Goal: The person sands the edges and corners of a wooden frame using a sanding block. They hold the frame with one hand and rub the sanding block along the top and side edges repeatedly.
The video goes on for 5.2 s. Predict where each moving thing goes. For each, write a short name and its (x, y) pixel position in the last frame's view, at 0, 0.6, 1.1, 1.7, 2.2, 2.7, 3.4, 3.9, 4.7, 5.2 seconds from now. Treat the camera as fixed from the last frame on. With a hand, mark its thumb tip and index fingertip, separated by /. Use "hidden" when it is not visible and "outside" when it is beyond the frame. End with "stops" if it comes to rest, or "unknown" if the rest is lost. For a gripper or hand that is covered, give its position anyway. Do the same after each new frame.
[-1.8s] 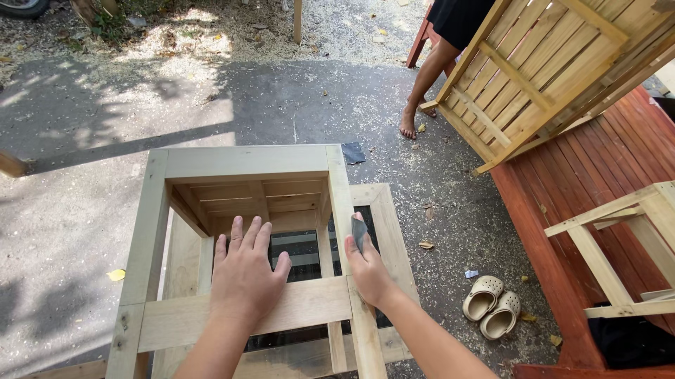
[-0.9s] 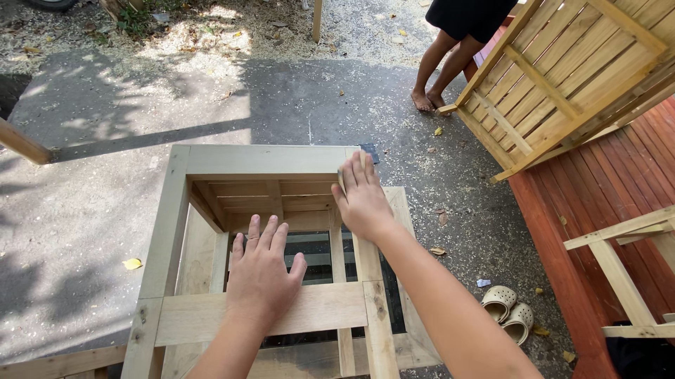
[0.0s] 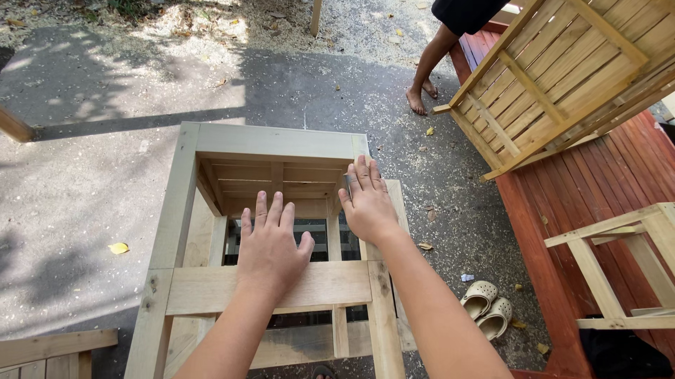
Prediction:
dark gray sandpaper sheet with tan backing: (355, 179) (363, 177) (362, 177) (375, 230) (385, 222) (381, 206) (372, 181) (373, 181) (373, 178) (377, 193)
left hand: (306, 234)/(287, 202) (307, 231)/(285, 200) (306, 231)/(287, 202) (309, 231)/(291, 205) (310, 230)/(291, 203) (312, 228)/(295, 201) (312, 229)/(294, 203) (312, 229)/(295, 204) (316, 232)/(295, 196) (315, 227)/(287, 188)
right hand: (342, 193)/(352, 167) (347, 198)/(355, 172) (347, 197)/(354, 176) (365, 256)/(364, 249) (368, 259)/(371, 251) (366, 239)/(365, 222) (359, 210)/(362, 188) (360, 204)/(366, 177) (362, 197)/(368, 174) (365, 203)/(369, 180)

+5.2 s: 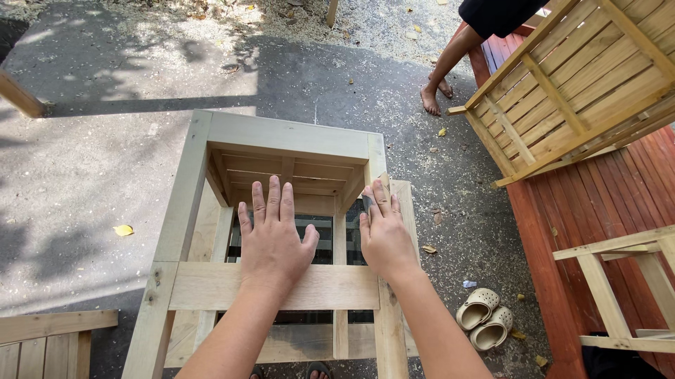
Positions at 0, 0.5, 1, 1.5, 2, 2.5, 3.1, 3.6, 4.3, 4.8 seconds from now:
dark gray sandpaper sheet with tan backing: (376, 196) (376, 176) (377, 176) (388, 207) (390, 192) (394, 205) (391, 197) (396, 209) (399, 222) (383, 219)
right hand: (362, 206)/(368, 183) (362, 198)/(370, 173) (363, 200)/(371, 172) (363, 219)/(367, 189) (378, 209)/(374, 177) (374, 209)/(373, 174) (376, 215)/(377, 181) (374, 215)/(374, 182) (372, 239)/(374, 204) (373, 245)/(369, 224)

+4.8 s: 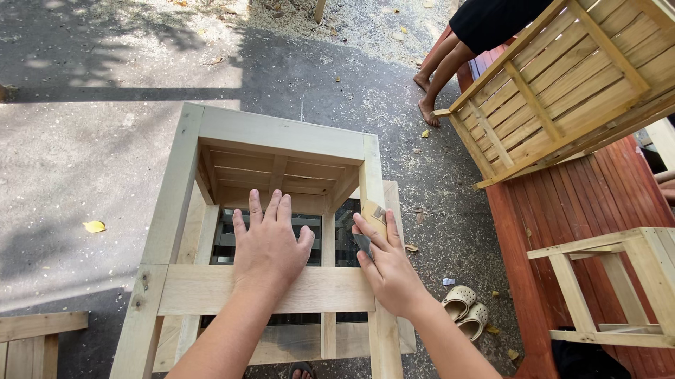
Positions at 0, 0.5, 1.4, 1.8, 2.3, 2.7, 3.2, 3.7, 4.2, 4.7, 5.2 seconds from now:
dark gray sandpaper sheet with tan backing: (372, 224) (369, 226) (368, 176) (363, 176) (358, 226) (363, 179) (359, 172) (351, 153) (362, 224) (357, 201) (359, 155)
right hand: (362, 251)/(358, 229) (360, 255)/(359, 226) (362, 183)/(368, 160) (353, 184)/(363, 158) (348, 252)/(362, 215) (352, 183)/(368, 161) (349, 177)/(364, 156) (341, 155)/(361, 133) (350, 245)/(365, 210) (344, 214)/(360, 180) (348, 161)/(365, 134)

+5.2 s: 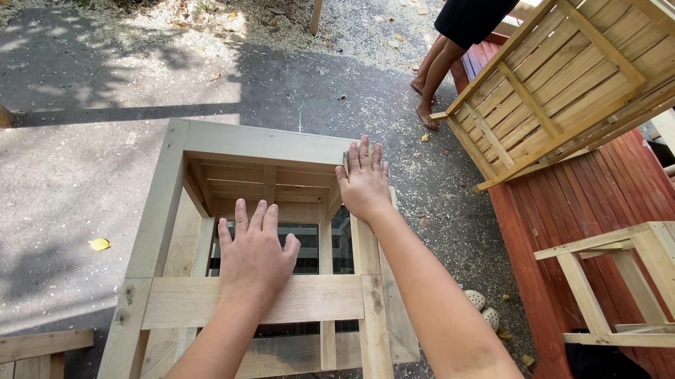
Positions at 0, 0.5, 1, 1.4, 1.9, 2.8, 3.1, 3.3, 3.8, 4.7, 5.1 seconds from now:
dark gray sandpaper sheet with tan backing: (350, 163) (354, 182) (378, 178) (322, 210) (319, 224) (329, 209) (328, 216) (323, 195) (312, 209) (295, 201) (299, 196)
left hand: (289, 236)/(268, 206) (290, 238)/(272, 207) (283, 209)/(269, 186) (307, 186)/(316, 187) (316, 208)/(323, 205) (333, 204)/(351, 215) (331, 211)/(346, 219) (325, 197)/(342, 207) (318, 200)/(332, 208) (302, 201)/(318, 210) (307, 201)/(322, 215)
right hand: (339, 169)/(356, 142) (343, 189)/(360, 163) (400, 161)/(386, 176) (352, 176)/(334, 181) (339, 183)/(348, 169) (353, 189)/(351, 172) (348, 190)/(350, 170) (344, 189)/(348, 170) (333, 185)/(338, 167) (327, 187)/(331, 167) (327, 187)/(332, 166)

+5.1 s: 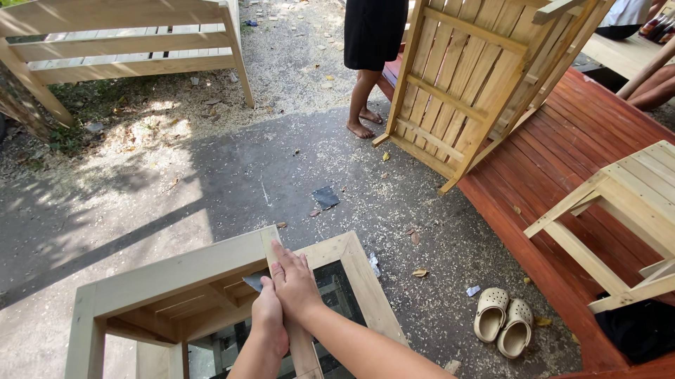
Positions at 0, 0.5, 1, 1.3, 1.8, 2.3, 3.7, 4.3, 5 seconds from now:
dark gray sandpaper sheet with tan backing: (256, 282) (255, 279) (251, 291) (251, 287) (248, 296) (258, 286) (269, 274) (268, 278) (268, 286)
left hand: (263, 285)/(287, 289) (262, 276)/(285, 277) (258, 283)/(281, 281) (259, 286)/(279, 283) (255, 286)/(278, 283) (265, 284)/(287, 285) (272, 274)/(296, 275) (271, 276)/(294, 278) (273, 285)/(302, 289)
right hand: (273, 266)/(274, 243) (274, 265)/(274, 241) (270, 268)/(270, 244) (268, 270)/(269, 248) (268, 270)/(268, 248) (276, 264)/(275, 243) (282, 251)/(282, 229) stops

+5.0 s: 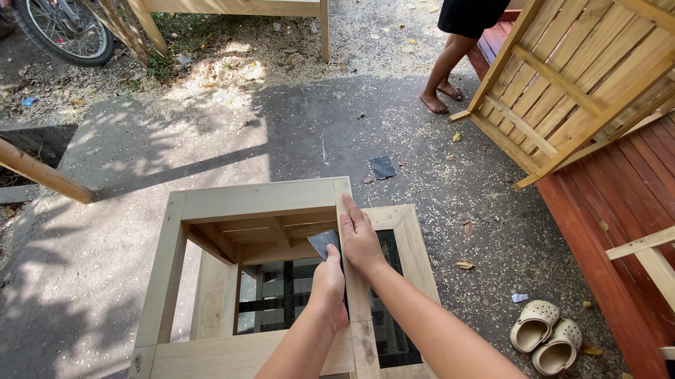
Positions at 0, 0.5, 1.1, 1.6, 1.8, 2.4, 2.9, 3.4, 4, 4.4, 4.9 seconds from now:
dark gray sandpaper sheet with tan backing: (324, 244) (323, 232) (326, 238) (325, 242) (324, 229) (324, 233) (325, 221) (325, 242) (326, 250) stops
left hand: (330, 244)/(355, 255) (331, 230)/(354, 237) (333, 233)/(351, 243) (330, 238)/(351, 245) (335, 234)/(354, 241) (328, 227)/(354, 234) (331, 223)/(354, 231) (324, 238)/(353, 244) (329, 245)/(357, 254) stops

